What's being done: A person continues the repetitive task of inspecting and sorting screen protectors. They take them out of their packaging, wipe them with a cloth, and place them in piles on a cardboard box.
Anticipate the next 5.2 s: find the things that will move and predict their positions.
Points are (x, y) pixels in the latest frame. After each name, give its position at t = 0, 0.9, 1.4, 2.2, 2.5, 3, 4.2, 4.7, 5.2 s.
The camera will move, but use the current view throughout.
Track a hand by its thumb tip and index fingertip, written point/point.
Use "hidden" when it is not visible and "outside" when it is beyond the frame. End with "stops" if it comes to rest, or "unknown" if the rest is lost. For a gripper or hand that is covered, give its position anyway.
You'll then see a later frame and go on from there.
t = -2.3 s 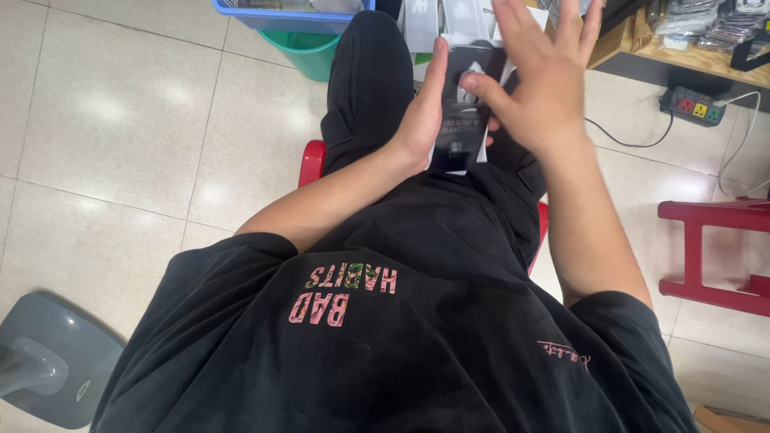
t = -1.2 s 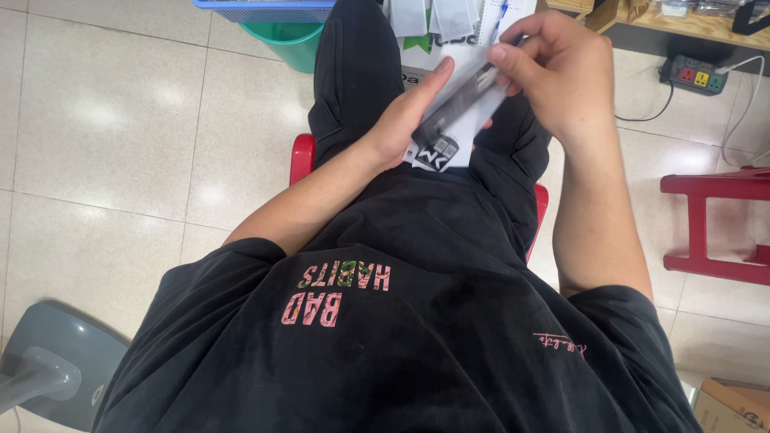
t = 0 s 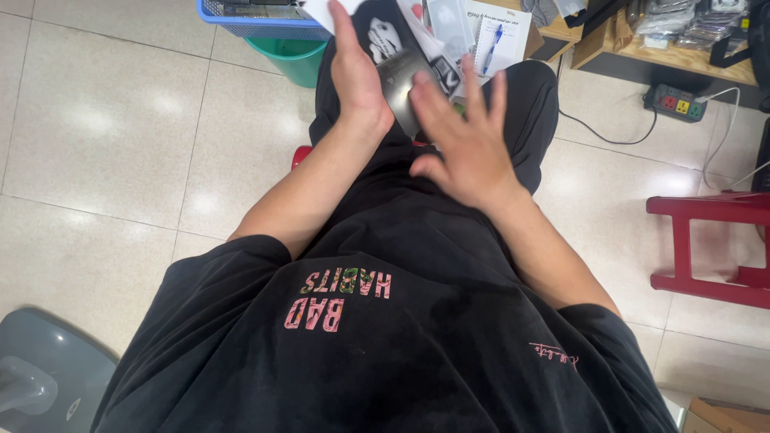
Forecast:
black glass screen protector: (399, 70) (473, 94) (523, 113) (577, 77) (547, 78) (546, 80) (502, 111) (461, 100) (437, 121)
clear plastic sleeve with black logo: (415, 60) (441, 124) (443, 131) (434, 100) (445, 103) (443, 103) (443, 133) (442, 121) (435, 124)
white paper sleeve: (379, 30) (430, 82) (440, 100) (430, 83) (438, 90) (437, 89) (452, 109) (445, 86) (458, 86)
left hand: (334, 10)/(379, 15) (467, 105)/(475, 88) (465, 134)/(468, 119) (443, 116)/(442, 78) (445, 117)/(449, 81) (446, 116)/(445, 80) (468, 145)/(472, 121) (471, 121)/(471, 99) (476, 109)/(473, 88)
right hand: (411, 181)/(415, 96) (463, 129)/(528, 29) (551, 85)/(559, 55) (645, 93)/(636, 102) (609, 86)/(614, 90) (599, 82)/(611, 83) (532, 87)/(555, 110) (492, 107)/(516, 61) (469, 127)/(484, 126)

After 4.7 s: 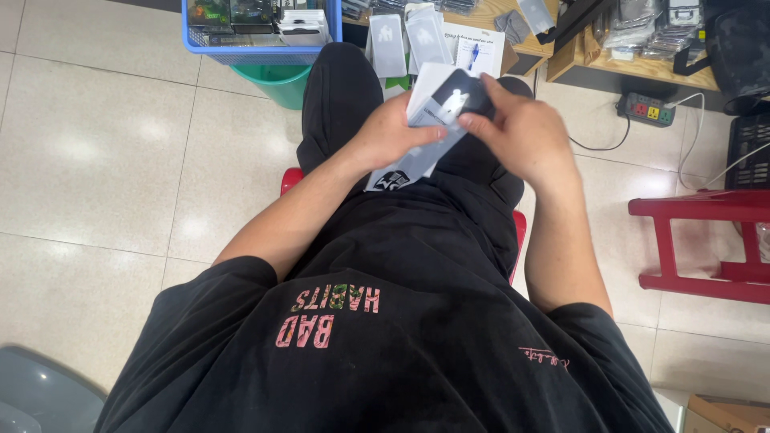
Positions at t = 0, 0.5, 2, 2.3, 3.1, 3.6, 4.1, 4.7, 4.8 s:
black glass screen protector: (438, 118) (415, 138) (530, 67) (495, 80) (479, 102) (472, 103) (464, 118) (474, 127) (474, 127)
clear plastic sleeve with black logo: (421, 138) (414, 142) (530, 67) (495, 80) (479, 102) (472, 103) (462, 120) (472, 128) (472, 128)
white paper sleeve: (421, 106) (433, 105) (422, 117) (418, 135) (414, 157) (406, 151) (400, 163) (394, 157) (395, 157)
left hand: (448, 138)/(447, 116) (451, 126)/(448, 106) (427, 117)/(417, 134) (421, 113)/(392, 139) (417, 137)/(425, 122) (407, 128)/(409, 110) (411, 141)/(413, 122) (409, 131)/(407, 120) (408, 130)/(406, 120)
right hand: (467, 124)/(487, 80) (446, 143)/(461, 142) (595, 70)/(587, 88) (554, 72)/(548, 88) (532, 83)/(527, 93) (526, 92)/(520, 102) (503, 105)/(513, 73) (502, 107)/(506, 98) (501, 106)/(506, 97)

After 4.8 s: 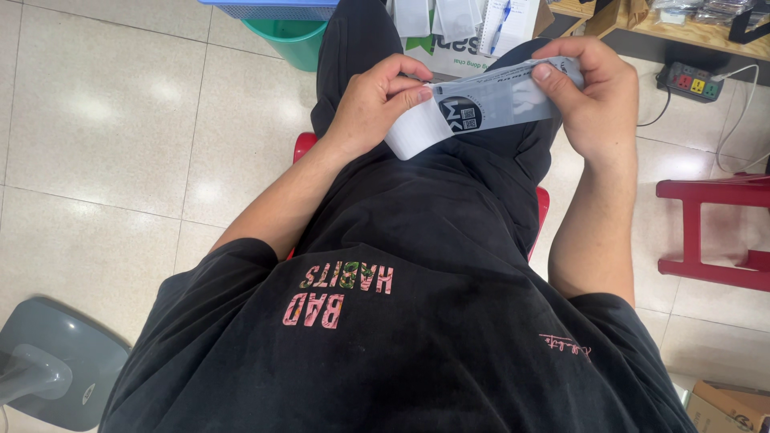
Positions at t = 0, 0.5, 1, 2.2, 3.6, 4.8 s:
black glass screen protector: (505, 96) (489, 101) (493, 50) outside hidden hidden
clear plastic sleeve with black logo: (503, 97) (486, 101) (490, 51) outside hidden hidden
white paper sleeve: (415, 127) (409, 133) (408, 83) outside hidden hidden
left hand: (431, 98)/(430, 86) (435, 114)/(417, 121) (457, 61)/(447, 64) outside outside outside
right hand: (538, 73)/(544, 63) (518, 80)/(522, 72) (516, 29)/(517, 21) outside (416, 37)/(434, 54) (468, 26)/(472, 30)

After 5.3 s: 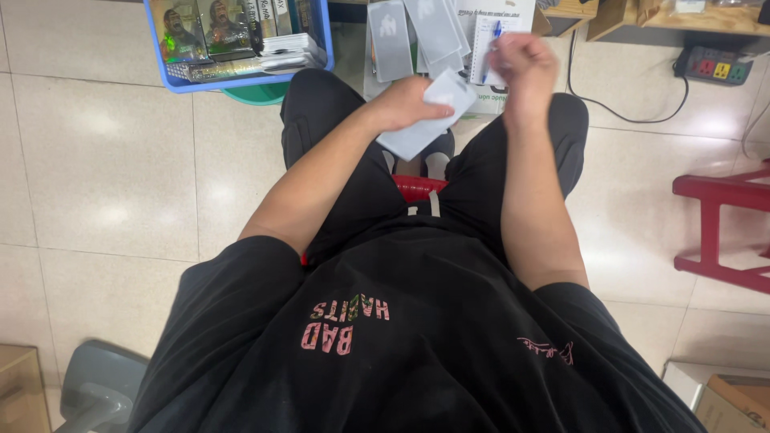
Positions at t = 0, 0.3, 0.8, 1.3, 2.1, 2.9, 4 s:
black glass screen protector: (427, 114) (428, 119) (515, 51) (449, 88) (457, 70) (468, 67) (449, 101)
clear plastic sleeve with black logo: (427, 114) (428, 119) (515, 51) (449, 88) (457, 70) (465, 68) (447, 103)
white paper sleeve: (425, 117) (425, 122) (421, 135) (428, 102) (442, 82) (449, 94) (434, 94)
left hand: (453, 119)/(446, 117) (453, 116)/(452, 113) (446, 130)/(447, 133) (433, 68)/(454, 78) (425, 107)/(461, 63) (437, 109)/(428, 55) (452, 108)/(469, 105)
right hand: (502, 45)/(505, 49) (455, 89)/(461, 89) (580, 28)/(577, 33) (485, 50)/(486, 61) (492, 49)/(490, 53) (523, 47)/(521, 66) (482, 57)/(475, 70)

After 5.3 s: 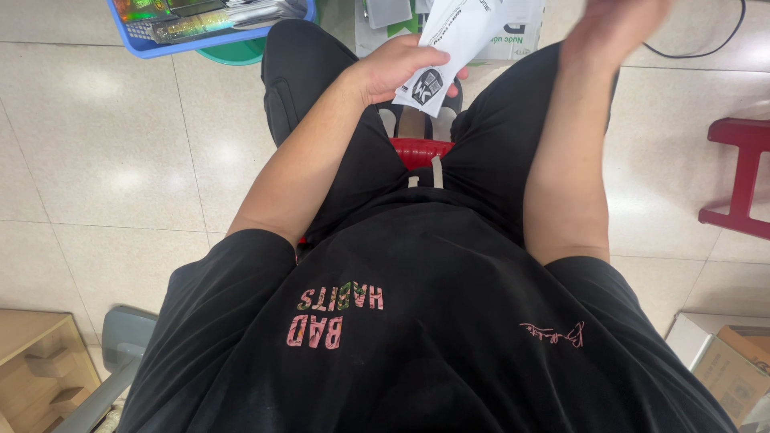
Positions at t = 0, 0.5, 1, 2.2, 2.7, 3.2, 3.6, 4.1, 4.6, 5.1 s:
black glass screen protector: hidden (446, 60) (423, 61) (374, 17) (368, 22) (383, 26) (388, 28) (410, 26) (438, 49) outside
clear plastic sleeve with black logo: (448, 51) (457, 111) hidden hidden hidden hidden hidden hidden hidden (437, 18)
white paper sleeve: (443, 48) (418, 98) (406, 84) hidden hidden hidden hidden hidden outside (420, 7)
left hand: (449, 66)/(465, 60) (442, 11)/(479, 64) outside/(454, 31) unknown

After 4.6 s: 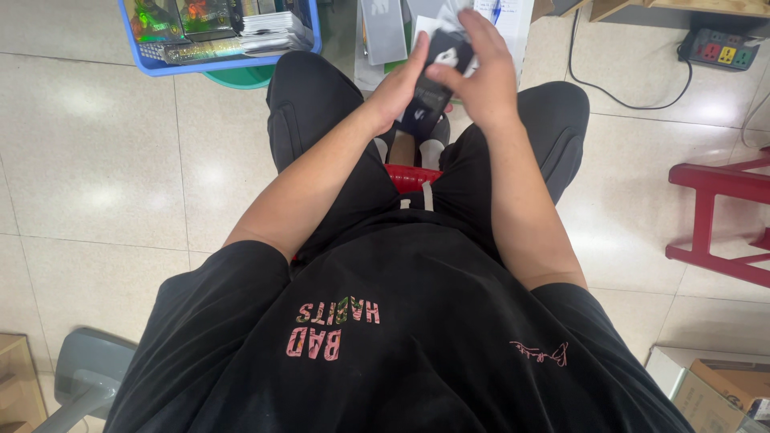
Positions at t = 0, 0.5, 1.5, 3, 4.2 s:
black glass screen protector: (434, 84) (513, 40) (480, 61) (533, 30) (485, 57)
clear plastic sleeve with black logo: hidden (433, 58) (434, 68) (443, 102) (438, 96)
white paper sleeve: (426, 34) (419, 48) (413, 62) (435, 78) (426, 63)
left hand: (426, 42)/(449, 69) (439, 77)/(445, 62) (440, 53)/(448, 48) (453, 106)/(454, 87) (449, 84)/(447, 66)
right hand: (429, 71)/(464, 16) (546, 13)/(559, 8) (500, 31)/(511, 34) (582, 6)/outside (512, 21)/(515, 29)

